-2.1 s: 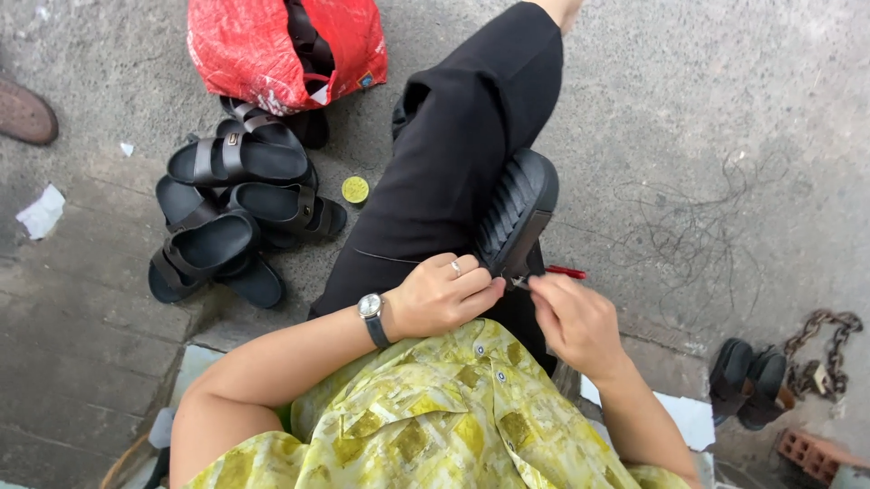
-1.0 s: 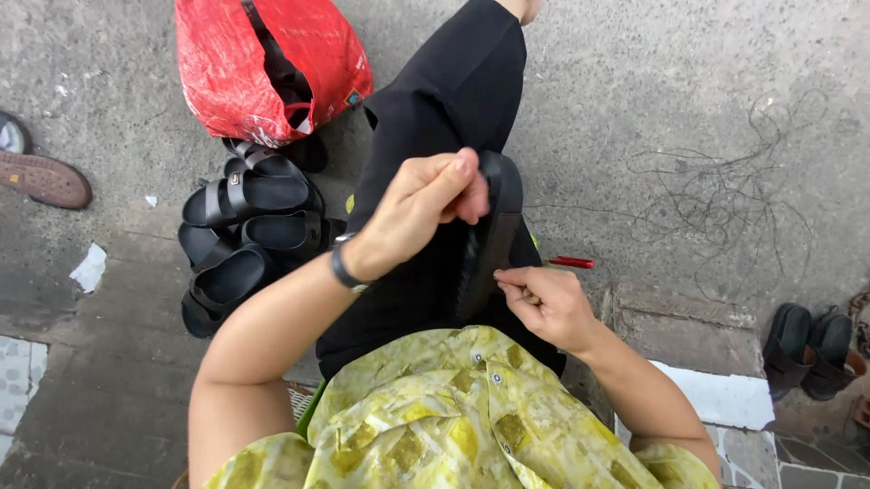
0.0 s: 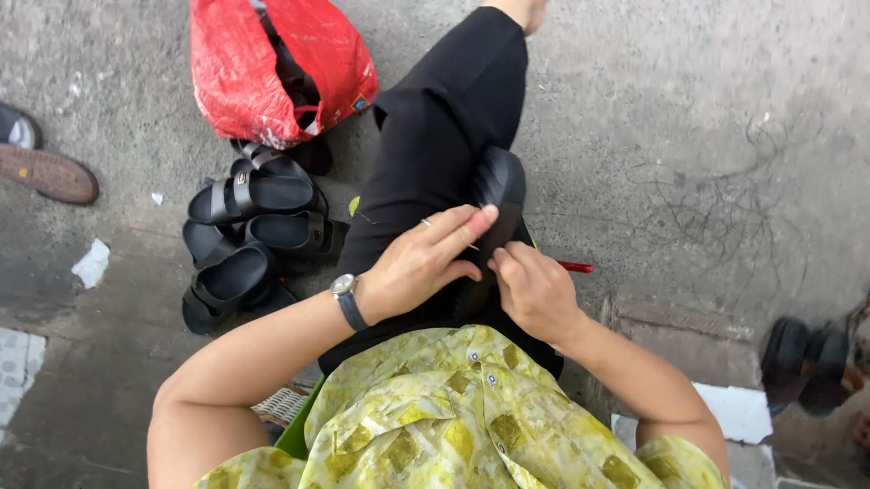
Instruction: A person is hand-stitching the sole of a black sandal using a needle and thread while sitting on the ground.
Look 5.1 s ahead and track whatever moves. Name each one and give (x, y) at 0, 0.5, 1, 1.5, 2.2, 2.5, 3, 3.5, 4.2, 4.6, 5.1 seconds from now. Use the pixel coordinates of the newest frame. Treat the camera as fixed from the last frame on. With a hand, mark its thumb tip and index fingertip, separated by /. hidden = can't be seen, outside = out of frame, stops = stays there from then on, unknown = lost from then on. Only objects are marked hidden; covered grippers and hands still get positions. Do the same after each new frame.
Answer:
wooden-handled stitching awl: (506, 266) (508, 276) (528, 274) (500, 268) (511, 274) (503, 271) (526, 274) (504, 269) (508, 269) (554, 274) (556, 321)
thin dark thread: (370, 244) (357, 262) (360, 262) (362, 265) (362, 268) (359, 270) (360, 268) (357, 271) (355, 273) (370, 271) (371, 272)
left hand: (488, 273)/(492, 211) (469, 277)/(477, 273) (464, 260)/(462, 240) (468, 270)/(464, 250) (466, 277)/(460, 251) (464, 278)/(459, 251) (460, 282)/(464, 252) (455, 270)/(458, 249) (463, 269)/(471, 254) (491, 273)/(493, 250) (478, 293)/(472, 298)
right hand: (494, 264)/(496, 248) (500, 276)/(506, 255) (516, 279)/(501, 258) (490, 266)/(484, 245) (508, 277)/(492, 258) (499, 275)/(487, 256) (515, 281)/(502, 262) (493, 273)/(491, 251) (500, 274)/(501, 253) (554, 299)/(528, 267) (570, 318)/(562, 317)

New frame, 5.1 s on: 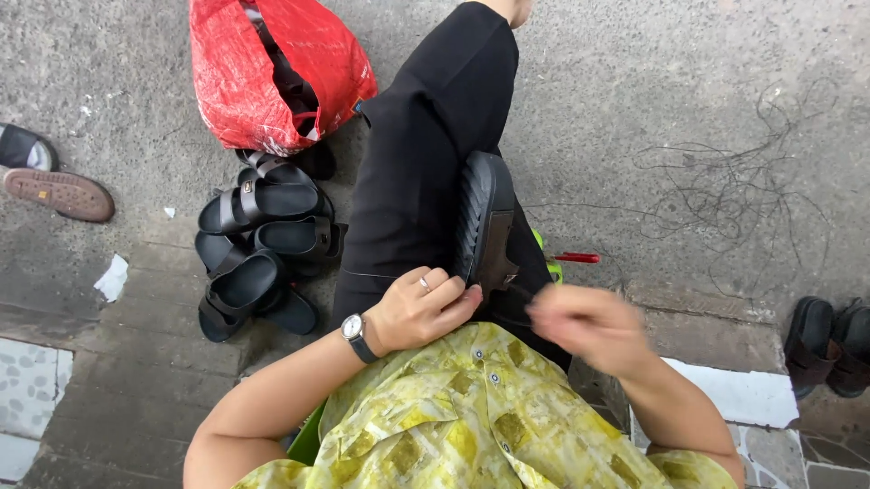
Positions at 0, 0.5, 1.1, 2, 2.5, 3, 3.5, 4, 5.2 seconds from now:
wooden-handled stitching awl: (557, 315) (524, 275) (541, 266) (528, 258) (515, 259) (528, 258) (511, 260) (544, 265) (548, 292)
thin dark thread: (372, 274) (366, 278) (448, 191) (383, 209) (371, 207) (380, 208) (378, 232) (375, 256) (507, 257)
left hand: (478, 290)/(473, 296) (478, 280)/(462, 288) (403, 146)/(408, 139) (486, 272)/(482, 205) (483, 276)/(483, 209) (480, 269)/(483, 209) (472, 293)/(456, 292) (489, 265)/(490, 238) (470, 225)/(498, 245)
right hand: (571, 311)/(563, 310) (507, 281)/(504, 272) (531, 274)/(508, 251) (529, 275)/(505, 244) (510, 268)/(504, 243) (527, 267)/(501, 245) (507, 264)/(503, 240) (551, 274)/(537, 263) (522, 282)/(512, 272)

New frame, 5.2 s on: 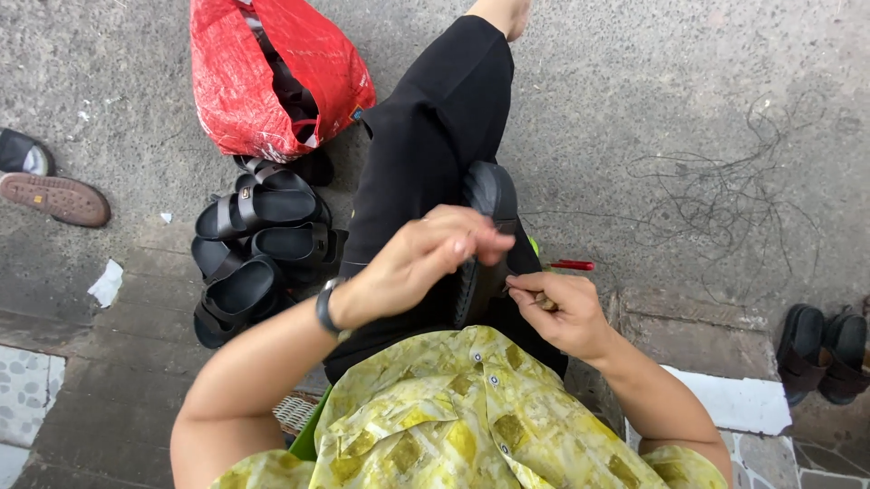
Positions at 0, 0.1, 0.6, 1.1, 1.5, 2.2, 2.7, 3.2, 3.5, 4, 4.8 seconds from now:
black sandal with ridged sole: (487, 244) (485, 244) (486, 239) (491, 227) (481, 229) (481, 225) (478, 234) (483, 240) stops
wooden-handled stitching awl: (542, 300) (536, 291) (537, 262) (531, 258) (509, 259) (549, 268) (527, 289) (536, 288) (554, 284) (547, 292) (539, 255)
thin dark thread: (503, 265) (491, 241) (439, 228) (391, 217) (373, 218) (376, 256) (370, 259) (364, 261) (517, 248) (510, 250) (426, 233)
left hand: (468, 234)/(494, 253) (469, 179)/(484, 219) (444, 234)/(462, 193) (486, 263)/(484, 209) (474, 269)/(458, 236) (492, 269)/(489, 244) (476, 286)/(465, 296) (478, 274)/(463, 285) (491, 223)/(518, 245) (483, 208)/(510, 233) (475, 266)/(478, 204)
right hand: (517, 290)/(508, 280) (510, 281)/(503, 272) (531, 266)/(504, 250) (525, 269)/(504, 241) (500, 268)/(506, 249) (552, 279)/(522, 252) (530, 295)/(516, 286) (510, 295)/(516, 248) (518, 277)/(521, 252) (520, 280)/(512, 266) (533, 266)/(504, 244)

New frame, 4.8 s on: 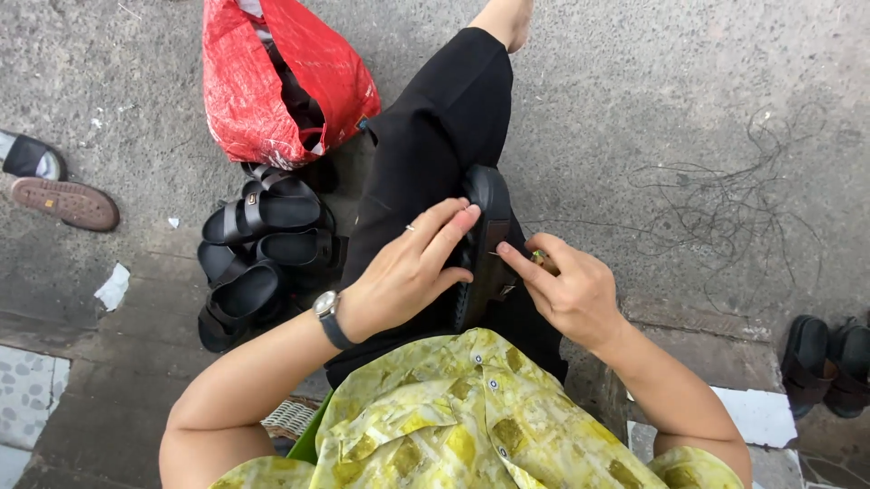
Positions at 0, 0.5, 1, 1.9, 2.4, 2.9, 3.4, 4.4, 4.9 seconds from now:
wooden-handled stitching awl: (536, 258) (528, 257) (512, 260) (522, 262) (524, 266) (530, 273) (594, 267) (522, 257) (524, 248)
thin dark thread: (425, 237) (379, 228) (364, 219) (377, 261) (376, 260) (374, 263) (533, 222) (423, 221) (377, 225)
left hand: (473, 270)/(475, 208) (487, 269)/(486, 206) (466, 274)/(449, 268) (483, 277)/(478, 288) (476, 276)/(464, 292) (475, 275)/(462, 293) (480, 283)/(466, 261) (390, 182)/(384, 187) (476, 257)/(471, 202)
right hand: (530, 269)/(502, 248) (527, 263)/(503, 241) (504, 268)/(509, 243) (526, 280)/(512, 263) (524, 279)/(512, 261) (534, 280)/(524, 264) (573, 310)/(567, 278) (521, 270)/(505, 240) (525, 261)/(494, 236)

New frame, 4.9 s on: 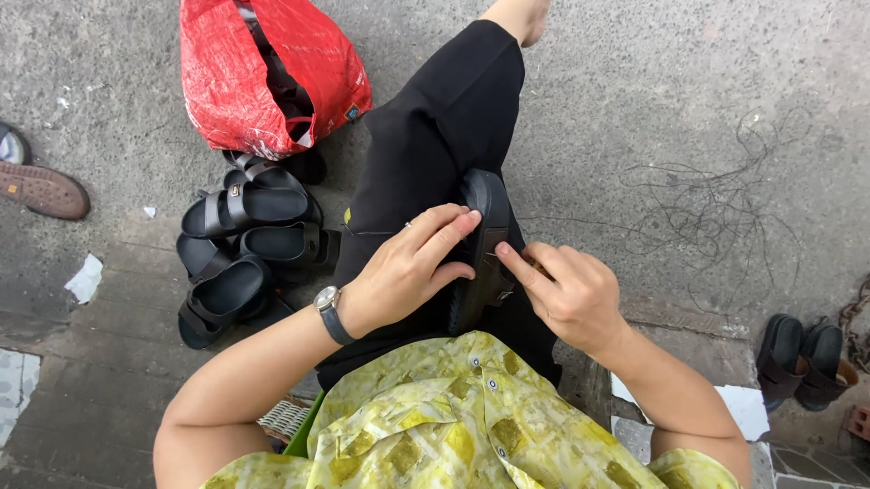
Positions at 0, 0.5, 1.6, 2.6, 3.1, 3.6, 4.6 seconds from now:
wooden-handled stitching awl: (529, 259) (506, 256) (528, 293) (607, 289) (555, 294) (531, 259) (529, 252)
thin dark thread: (377, 232) (369, 234) (371, 262) (544, 222) (497, 267) (428, 220) (375, 221)
left hand: (478, 266)/(477, 212) (488, 267)/(485, 215) (491, 277)/(486, 286) (485, 291)/(465, 254) (464, 251)/(475, 255) (391, 176)/(373, 182) (480, 260)/(479, 215)
right hand: (529, 271)/(498, 246) (503, 260)/(502, 245) (540, 297)/(507, 278) (599, 305)/(593, 256) (522, 290)/(516, 282) (527, 270)/(509, 242) (532, 265)/(509, 240)

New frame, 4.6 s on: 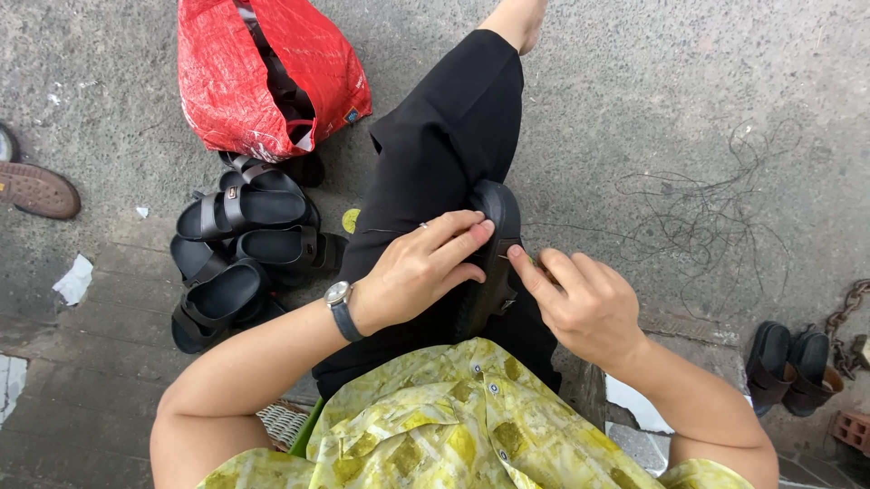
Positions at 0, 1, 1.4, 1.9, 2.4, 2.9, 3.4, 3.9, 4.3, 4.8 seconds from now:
wooden-handled stitching awl: (536, 264) (528, 270) (568, 286) (646, 296) (652, 309) (560, 304) (547, 279) (540, 260) stops
thin dark thread: (383, 231) (357, 268) (379, 267) (379, 266) (377, 270) (511, 271) (485, 254) hidden hidden hidden
left hand: (487, 271)/(488, 227) (478, 270)/(476, 250) (500, 278)/(512, 273) (490, 288)/(474, 306) (492, 294)/(478, 286) (468, 242)/(499, 259) (490, 268)/(442, 239) (493, 275)/(496, 213) (492, 273)/(494, 214) (490, 274)/(490, 218)
right hand: (538, 276)/(516, 252) (522, 277)/(512, 257) (577, 308)/(540, 280) (609, 296)/(588, 301) (647, 307)/(637, 290) (526, 291)/(515, 288) (515, 275)/(509, 260) (543, 271)/(517, 246) stops

